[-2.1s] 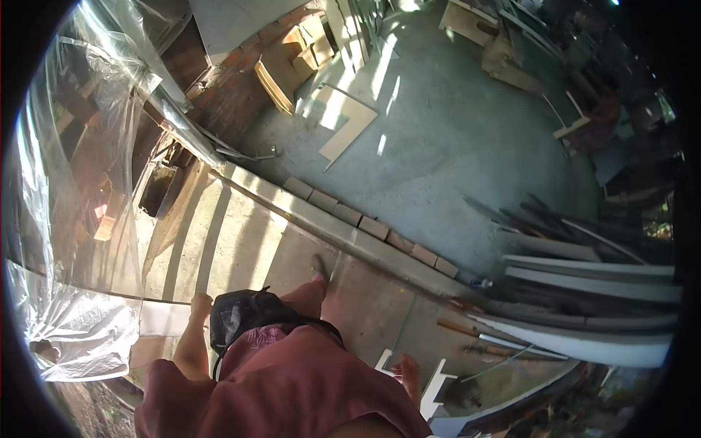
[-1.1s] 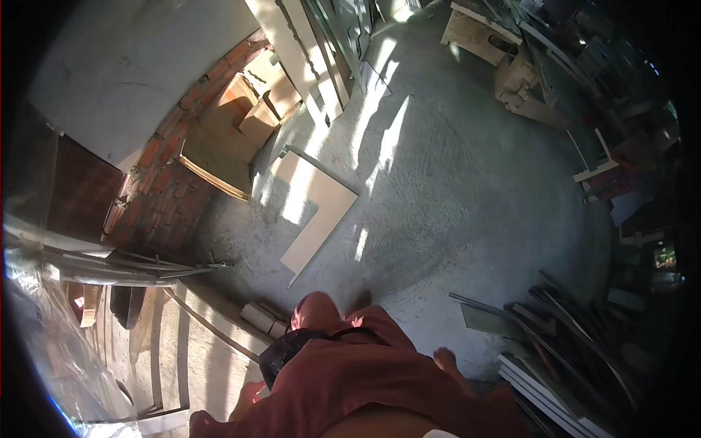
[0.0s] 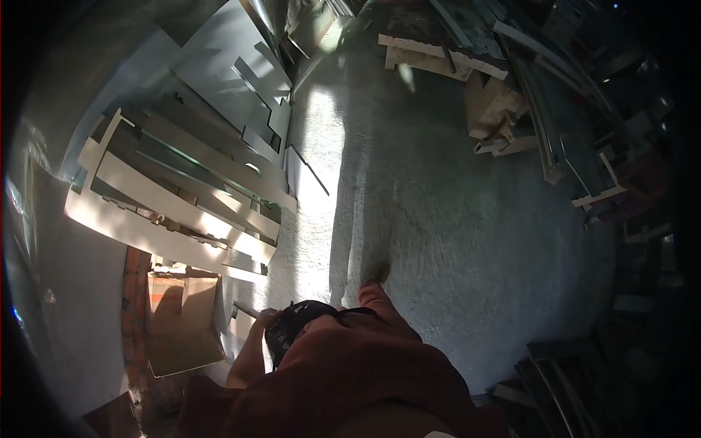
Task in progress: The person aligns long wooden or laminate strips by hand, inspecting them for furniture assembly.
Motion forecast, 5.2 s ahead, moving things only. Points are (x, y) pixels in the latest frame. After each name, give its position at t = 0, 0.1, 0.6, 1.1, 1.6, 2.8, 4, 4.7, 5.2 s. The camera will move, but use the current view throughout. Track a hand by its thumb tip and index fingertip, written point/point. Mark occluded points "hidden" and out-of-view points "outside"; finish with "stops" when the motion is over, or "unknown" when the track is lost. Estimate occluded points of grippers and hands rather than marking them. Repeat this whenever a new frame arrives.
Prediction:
long dark narrow strip: (447, 55) (447, 55) (447, 55) (447, 55) (447, 55) (447, 55) (445, 63) (465, 73) (478, 82)
left hand: (281, 313)/(279, 310) (282, 295)/(280, 294) (322, 175)/(320, 179) (331, 88)/(329, 94) (361, 92)/(358, 99) (396, 55)/(392, 60) (460, 48)/(456, 64) (491, 54)/(486, 70) (499, 65)/(492, 82)
right hand: (423, 335)/(422, 337) (431, 299)/(430, 304) (446, 65)/(460, 63) (451, 37)/(462, 29) (458, 41)/(466, 35) (484, 59)/(483, 69) (480, 125)/(480, 131) (496, 183)/(496, 190) (495, 213)/(496, 221)

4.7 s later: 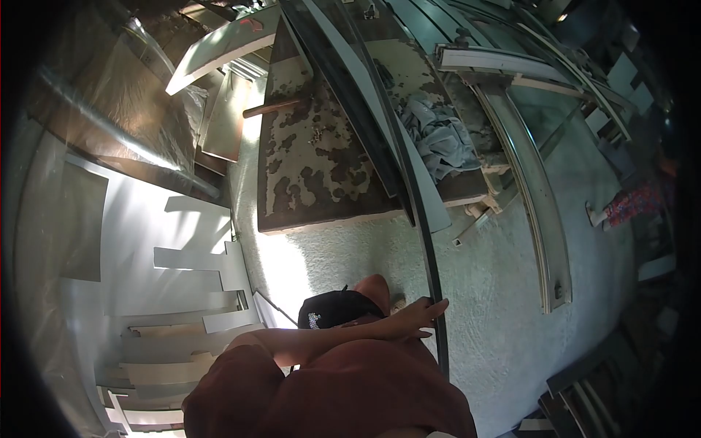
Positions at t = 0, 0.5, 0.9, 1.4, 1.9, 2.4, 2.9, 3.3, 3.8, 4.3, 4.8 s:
long dark narrow strip: (415, 197) (444, 200) (462, 207) (486, 218) (498, 212) (488, 177) (476, 158) (462, 128) (449, 87) (434, 73) (417, 60)
left hand: (447, 300)/(438, 308) (465, 304)/(453, 314) unknown
right hand: (448, 425)/(450, 424) outside unknown

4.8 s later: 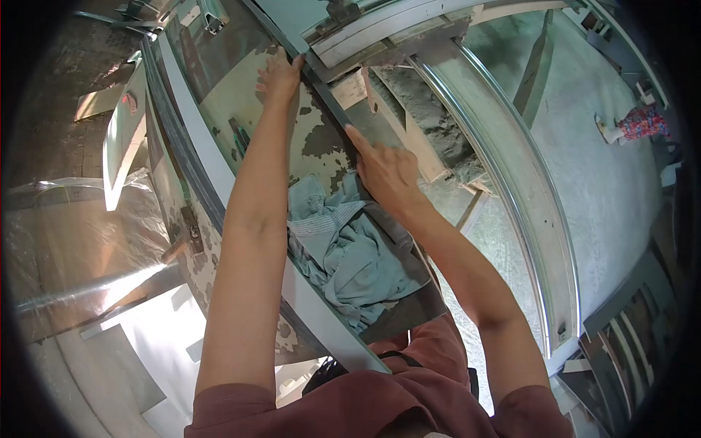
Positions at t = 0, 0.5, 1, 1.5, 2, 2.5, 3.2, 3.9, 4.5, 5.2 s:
long dark narrow strip: (298, 61) (291, 54) (276, 51) (261, 30) (247, 13) (246, 11) (242, 12) (250, 37) (272, 63) (367, 220)
left hand: (307, 56)/(281, 49) (290, 55)/(280, 46) (277, 73)/(271, 65) (297, 62)/(278, 52) (286, 52)/(271, 34) (273, 33)/(259, 23) (276, 43)/(258, 36) (291, 98)/(277, 89) (288, 127)/(282, 126) (337, 181)/(333, 177)
right hand: (364, 159)/(354, 127) (312, 100)/(308, 81) (290, 80)/(289, 60) (274, 40)/(275, 42) (264, 29)/(265, 25) (256, 17)/(256, 15) (259, 31)/(260, 24) (276, 62)/(282, 51) (334, 110)/(318, 95) (461, 361)/(456, 347)

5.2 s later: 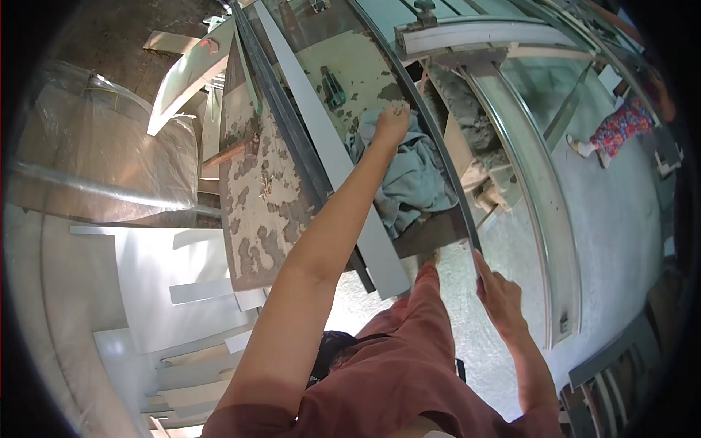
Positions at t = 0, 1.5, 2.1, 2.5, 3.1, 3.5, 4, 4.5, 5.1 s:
long dark narrow strip: (427, 120) (433, 208) (398, 222) (377, 208) (364, 209) (360, 206) (355, 210) (351, 220) (338, 224)
long dark narrow strip: (290, 131) (290, 131) (290, 131) (290, 131) (290, 131) (313, 164) (314, 168) (302, 169) (286, 166)
left hand: (406, 107)/(399, 113) (471, 311)/(463, 297) (397, 234)/(417, 241) (335, 148)/(355, 161) (326, 242)/(306, 234) (352, 255)/(326, 247) (356, 259)/(330, 248) (339, 263)/(316, 252) (317, 275)/(309, 265)
right hand: (482, 282)/(481, 253) outside (461, 429)/(464, 425) (452, 408)/(455, 406) (410, 308)/(420, 298) (400, 295)/(421, 275) (400, 295)/(412, 267) (389, 301)/(403, 274) (381, 306)/(399, 272)

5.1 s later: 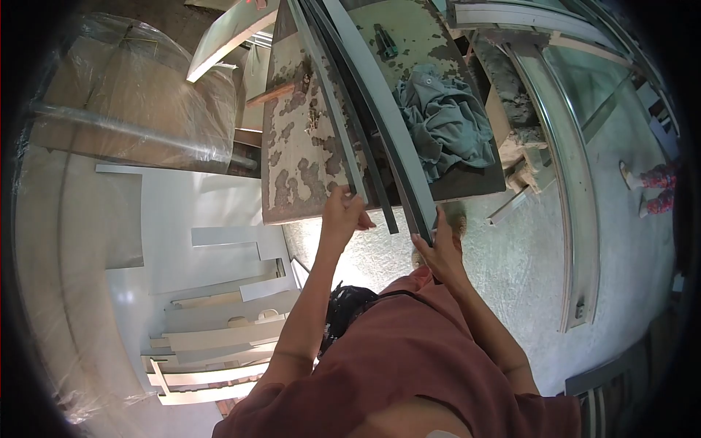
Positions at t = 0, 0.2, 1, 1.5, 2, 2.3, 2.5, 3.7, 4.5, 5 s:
long dark narrow strip: (388, 148) (435, 210) stops
long dark narrow strip: (332, 109) (348, 121) (463, 212) (486, 287) (493, 318) (510, 326) (527, 323) (545, 269) (513, 153) (497, 107)
left hand: (360, 196)/(351, 190) (392, 237)/(383, 226) (419, 136)/(441, 156) (486, 272)/(486, 276) (495, 328)/(491, 330) (506, 305)/(502, 310) (522, 288)/(517, 292) (532, 166)/(495, 146) (509, 76)/(470, 63) (491, 55)/(459, 46)
right hand: (418, 236)/(439, 207) (409, 224)/(429, 192) (498, 430)/(506, 415) outside/(478, 436) outside outside outside (492, 381)/(505, 367) (498, 283)/(517, 259) (511, 241)/(520, 206)

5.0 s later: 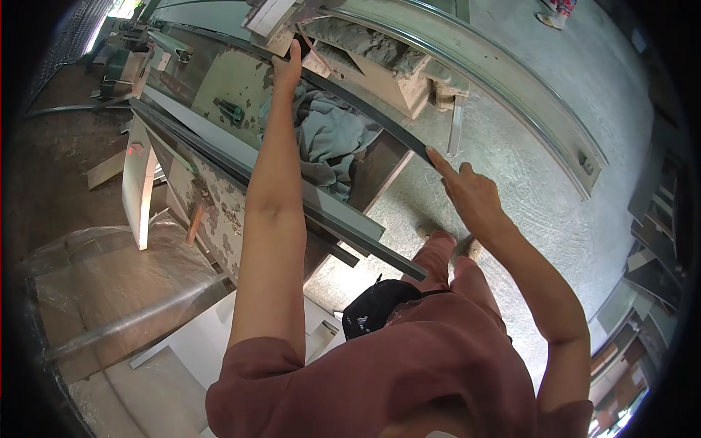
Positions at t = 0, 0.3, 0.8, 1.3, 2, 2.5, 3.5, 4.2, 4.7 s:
long dark narrow strip: (329, 88) (299, 72) (260, 56) (260, 40) (239, 42) (228, 47) hidden hidden (235, 46)
left hand: (297, 41)/(275, 59) (320, 60)/(297, 59) (330, 118)/(333, 113) (306, 83)/(336, 70) (239, 74)/(267, 46) (252, 75)/(264, 67) unknown
right hand: (456, 186)/(434, 150) (425, 143)/(399, 114) (353, 92)/(336, 71) (309, 76)/(300, 52) (252, 65)/(247, 46) (237, 65)/(233, 57) unknown

